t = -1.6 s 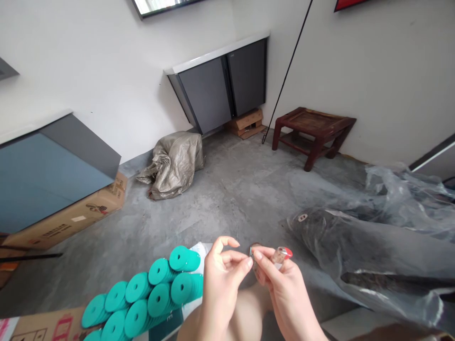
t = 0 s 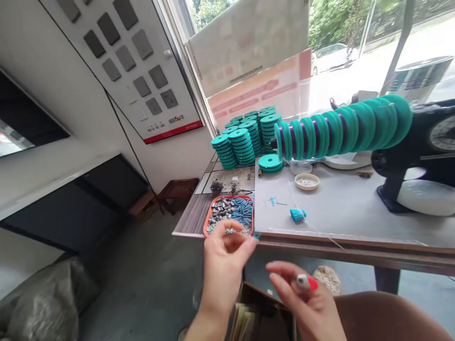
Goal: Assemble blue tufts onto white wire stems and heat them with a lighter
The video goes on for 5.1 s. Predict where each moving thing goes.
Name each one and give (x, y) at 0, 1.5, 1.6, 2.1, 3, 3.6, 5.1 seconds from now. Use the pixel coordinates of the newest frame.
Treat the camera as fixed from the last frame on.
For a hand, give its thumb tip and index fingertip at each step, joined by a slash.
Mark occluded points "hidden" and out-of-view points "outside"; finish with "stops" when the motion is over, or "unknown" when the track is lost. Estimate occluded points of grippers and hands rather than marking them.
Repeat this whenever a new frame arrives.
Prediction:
clear lighter with red top: hidden (266, 282) (287, 267) (283, 259) (260, 324) outside hidden
small bunch of thin blue strands: hidden (240, 283) (259, 265) (249, 277) (228, 299) hidden hidden
left hand: (257, 235)/(243, 228) (228, 250)/(224, 243) (256, 214)/(256, 209) (259, 254)/(251, 242) (212, 287)/(219, 282) (222, 300)/(214, 273) unknown

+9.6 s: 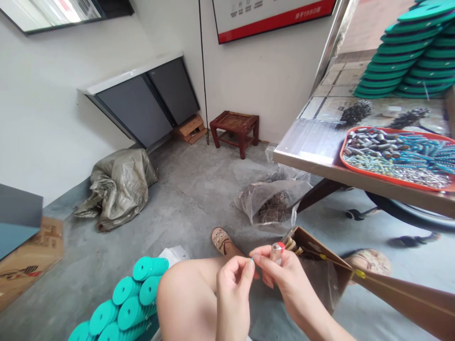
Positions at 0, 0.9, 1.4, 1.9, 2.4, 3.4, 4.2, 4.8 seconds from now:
clear lighter with red top: (277, 253) (284, 254) (283, 257) (283, 256) (283, 252) (262, 251) (234, 257) (234, 258)
small bunch of thin blue strands: (252, 260) (254, 256) (253, 261) (252, 256) (253, 257) (236, 252) (221, 257) (222, 257)
left hand: (255, 259)/(260, 277) (254, 261)/(257, 281) (257, 263)/(262, 285) (256, 263)/(259, 281) (252, 263)/(255, 284) (236, 256)/(244, 270) (219, 260)/(223, 267) (220, 261)/(223, 266)
right hand: (252, 253)/(250, 260) (262, 251)/(256, 250) (256, 255)/(254, 263) (257, 255)/(255, 264) (258, 252)/(254, 256) (237, 250)/(238, 261) (232, 242)/(239, 272) (232, 244)/(239, 273)

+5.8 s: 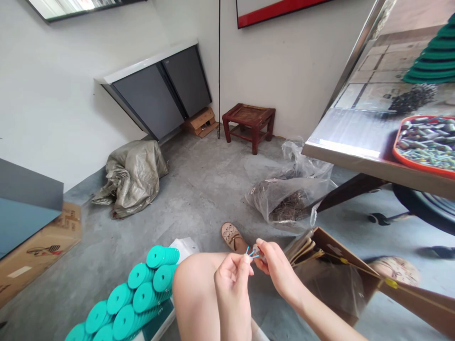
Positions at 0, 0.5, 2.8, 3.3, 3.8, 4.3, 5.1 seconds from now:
left hand: (252, 254)/(251, 262) (252, 256)/(250, 270) outside unknown

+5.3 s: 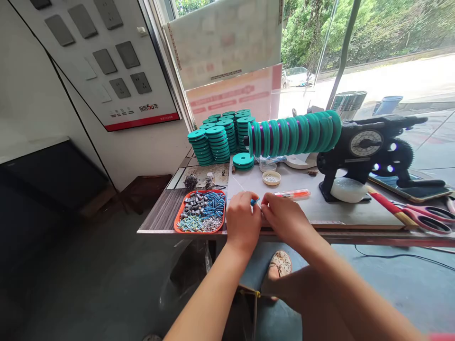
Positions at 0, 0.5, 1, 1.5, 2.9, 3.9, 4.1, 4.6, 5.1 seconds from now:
blue tuft bundle on white stem: (254, 202) (239, 213) (217, 245) (211, 261) (201, 291) (200, 311) (199, 306) (197, 313) (197, 320)
left hand: (253, 205)/(259, 201) (236, 221)/(242, 215) (213, 255)/(217, 248) (208, 270)/(207, 263) (198, 309)/(194, 295) (192, 314)/(186, 298) (192, 312)/(187, 296) (193, 318)/(189, 303) (191, 323)/(185, 302)
right hand: (267, 204)/(264, 208) (239, 222)/(247, 229) (221, 258)/(220, 260) (213, 271)/(212, 278) (198, 291)/(203, 294) (199, 302)/(200, 319) (199, 300)/(200, 318) (198, 303)/(194, 329) (194, 306)/(201, 328)

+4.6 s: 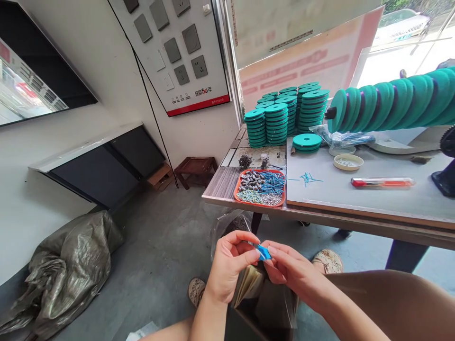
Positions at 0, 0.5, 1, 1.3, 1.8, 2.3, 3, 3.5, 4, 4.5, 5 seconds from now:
blue tuft bundle on white stem: (264, 253) (263, 258) (264, 262) (263, 262) (259, 252) (254, 252) (252, 260) stops
left hand: (264, 253)/(257, 244) (263, 256)/(254, 242) (264, 259)/(259, 244) (262, 258)/(258, 242) (259, 245)/(249, 238) (258, 258)/(251, 243) (259, 272)/(248, 248) (256, 268)/(242, 249) (249, 266)/(238, 254) (250, 265)/(243, 260) (251, 268)/(245, 260)
right hand: (266, 245)/(261, 263) (262, 247)/(266, 265) (259, 249)/(264, 263) (258, 251)/(263, 261) (257, 244)/(262, 259) (255, 246)/(255, 259) (253, 258)/(256, 272) (250, 257)/(256, 272) (245, 264)/(250, 273) (246, 261)/(252, 272) (246, 262)/(253, 271)

